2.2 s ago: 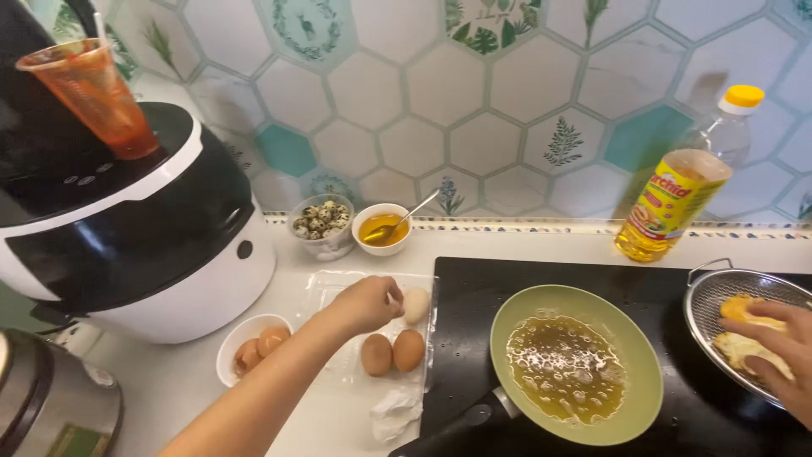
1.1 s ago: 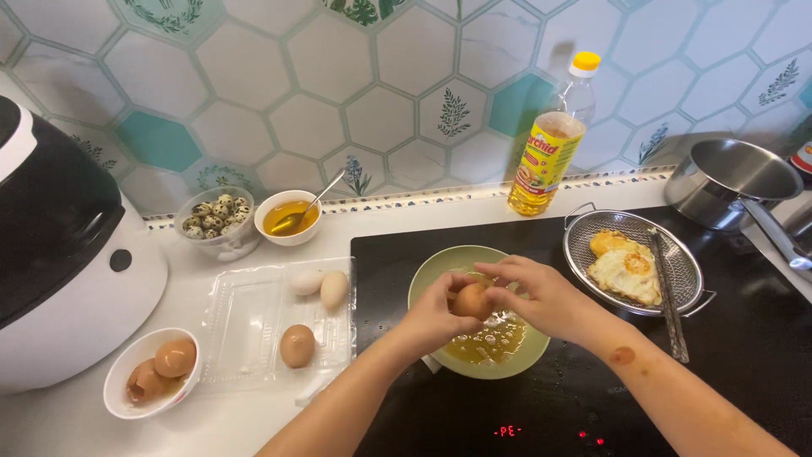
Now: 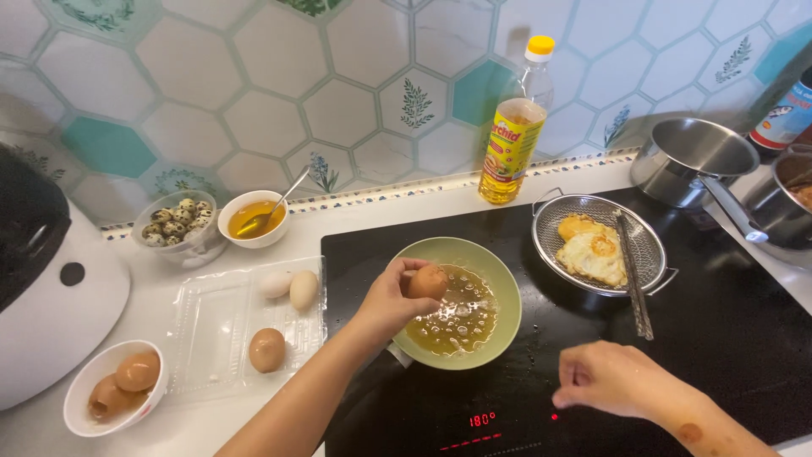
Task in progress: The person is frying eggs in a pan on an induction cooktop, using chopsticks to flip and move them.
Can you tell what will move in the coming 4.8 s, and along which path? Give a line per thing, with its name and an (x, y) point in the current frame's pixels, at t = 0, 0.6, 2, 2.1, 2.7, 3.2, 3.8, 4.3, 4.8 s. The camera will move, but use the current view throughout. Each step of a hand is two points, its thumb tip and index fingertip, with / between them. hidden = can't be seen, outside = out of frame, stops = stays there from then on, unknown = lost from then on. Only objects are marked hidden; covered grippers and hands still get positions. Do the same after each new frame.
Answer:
brown egg: (426, 283) (425, 300) (426, 302) (426, 302) (435, 307) (444, 293) (412, 279) (373, 281) (392, 291)
left hand: (436, 304)/(425, 266) (436, 321)/(438, 283) (435, 329)/(434, 290) (435, 330)/(434, 291) (431, 319)/(444, 295) (430, 308)/(448, 285) (406, 285)/(419, 266) (387, 288)/(404, 258) (414, 311)/(409, 267)
right hand: (566, 414)/(583, 397) (442, 298)/(425, 278) (456, 288)/(451, 278) (455, 290)/(451, 280) (459, 302)/(453, 295) (462, 302)/(458, 296) (447, 286)/(439, 274) (448, 264)/(441, 257) (447, 249)/(440, 240)

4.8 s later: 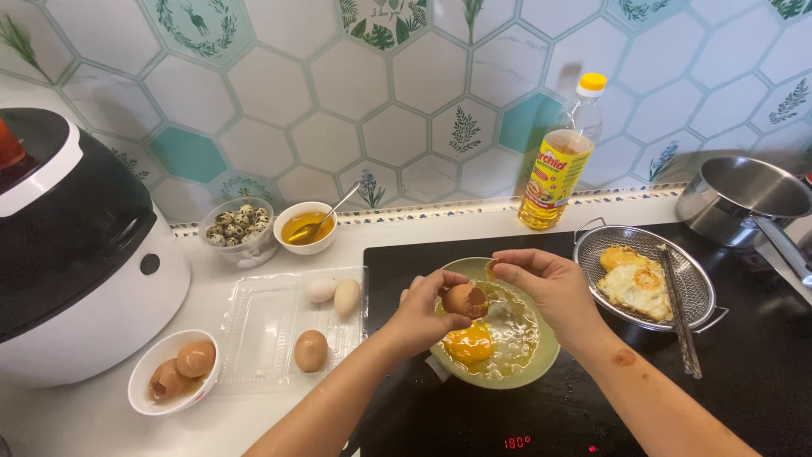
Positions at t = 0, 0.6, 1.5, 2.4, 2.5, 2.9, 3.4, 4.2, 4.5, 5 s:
brown egg: (464, 301) (453, 273) (336, 304) (195, 378) stops
pair of dark chopsticks: (679, 310) (679, 310) (679, 310) (679, 310) (679, 310) (679, 310) (679, 310) (679, 311) (670, 302) (642, 302)
left hand: (465, 327)/(462, 285) (471, 284)/(463, 254) (346, 340)/(344, 285) (333, 369)/(333, 337) (334, 369)/(326, 335) (330, 368)/(312, 364) (346, 377)/(339, 359) (407, 410)/(390, 392) stops
right hand: (504, 270)/(495, 260) (480, 267)/(473, 261) (437, 374)/(437, 337) (518, 369)/(521, 360) (538, 402)/(547, 391) (533, 433)/(552, 417) (642, 295)/(637, 289) (694, 326)/(666, 312) (685, 314)/(659, 300) (635, 291)/(613, 283)

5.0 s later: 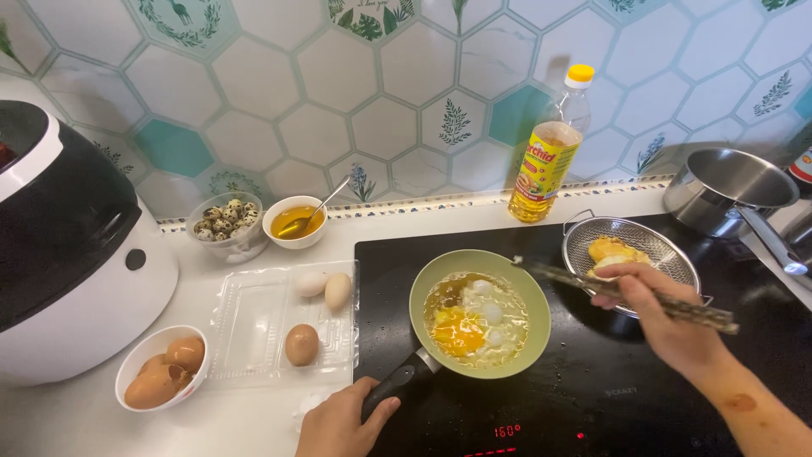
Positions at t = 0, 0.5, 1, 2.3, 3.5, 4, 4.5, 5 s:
pair of dark chopsticks: (628, 294) (577, 301) (572, 294) (491, 327) (484, 333) (513, 354) (545, 355) (503, 338)
right hand: (621, 284)/(600, 276) (591, 285)/(576, 286) (587, 286)/(574, 284) (512, 324)/(502, 313) (497, 327)/(492, 319) (523, 352)/(514, 343) (563, 352)/(550, 345) (514, 338)/(504, 327)

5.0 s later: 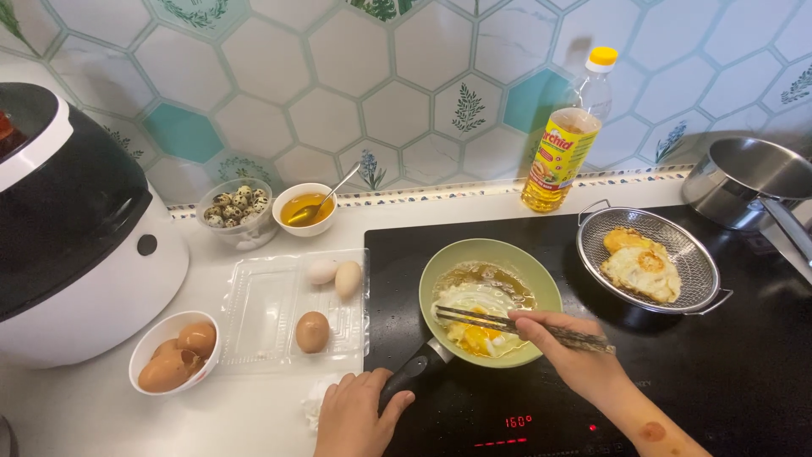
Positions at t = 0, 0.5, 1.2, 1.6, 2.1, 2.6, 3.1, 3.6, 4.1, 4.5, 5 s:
pair of dark chopsticks: (525, 329) (576, 347) (607, 328) (628, 308) (638, 301) (625, 309) (606, 309) (633, 307) (643, 317) (647, 330) (646, 338)
left hand: (409, 395)/(392, 379) (411, 396)/(391, 381) (411, 398)/(392, 383) (414, 404)/(389, 395) (409, 400)/(384, 393) (410, 394)/(385, 389) (410, 396)/(389, 378) (481, 423)/(490, 412) outside (401, 396)/(393, 367) (400, 400)/(380, 392)
right hand: (525, 328)/(515, 317) (578, 345)/(562, 335) (619, 312)/(596, 316) (647, 282)/(621, 295) (650, 288)/(630, 288) (622, 306)/(614, 295) (599, 311)/(589, 294) (637, 296)/(621, 290) (649, 306)/(631, 301) (663, 314)/(639, 310) (662, 322)/(639, 318)

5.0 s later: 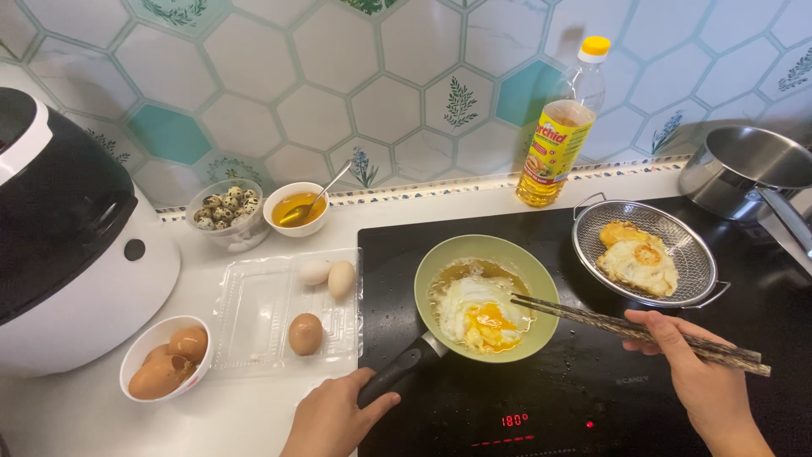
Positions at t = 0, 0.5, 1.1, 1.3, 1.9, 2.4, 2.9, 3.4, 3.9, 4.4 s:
pair of dark chopsticks: (641, 333) (642, 332) (635, 327) (637, 329) (604, 338) (546, 348) (587, 332) (634, 322) (642, 327) (633, 322)
left hand: (394, 401)/(375, 392) (392, 401)/(370, 408) (393, 403)/(367, 390) (393, 404)/(370, 392) (395, 405)/(370, 392) (395, 404)/(370, 394) stops
right hand: (657, 317)/(634, 312) (660, 314)/(636, 314) (648, 314)/(627, 308) (658, 307)/(628, 313) (613, 326)/(594, 320) (546, 346)/(534, 336) (603, 316)/(581, 317) (645, 306)/(624, 305) (655, 308)/(634, 311) (646, 305)/(625, 305)

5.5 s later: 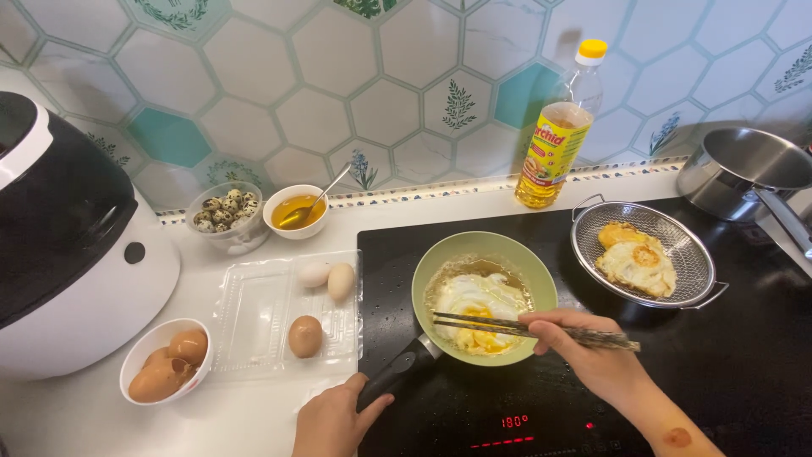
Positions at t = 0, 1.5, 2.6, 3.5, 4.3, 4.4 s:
pair of dark chopsticks: (537, 331) (617, 293) (573, 259) (603, 312) (641, 267) (639, 267)
right hand: (537, 331)/(525, 320) (607, 279)/(605, 287) (573, 250)/(564, 250) (599, 290)/(596, 302) (638, 238)/(627, 255) (632, 240)/(624, 256)

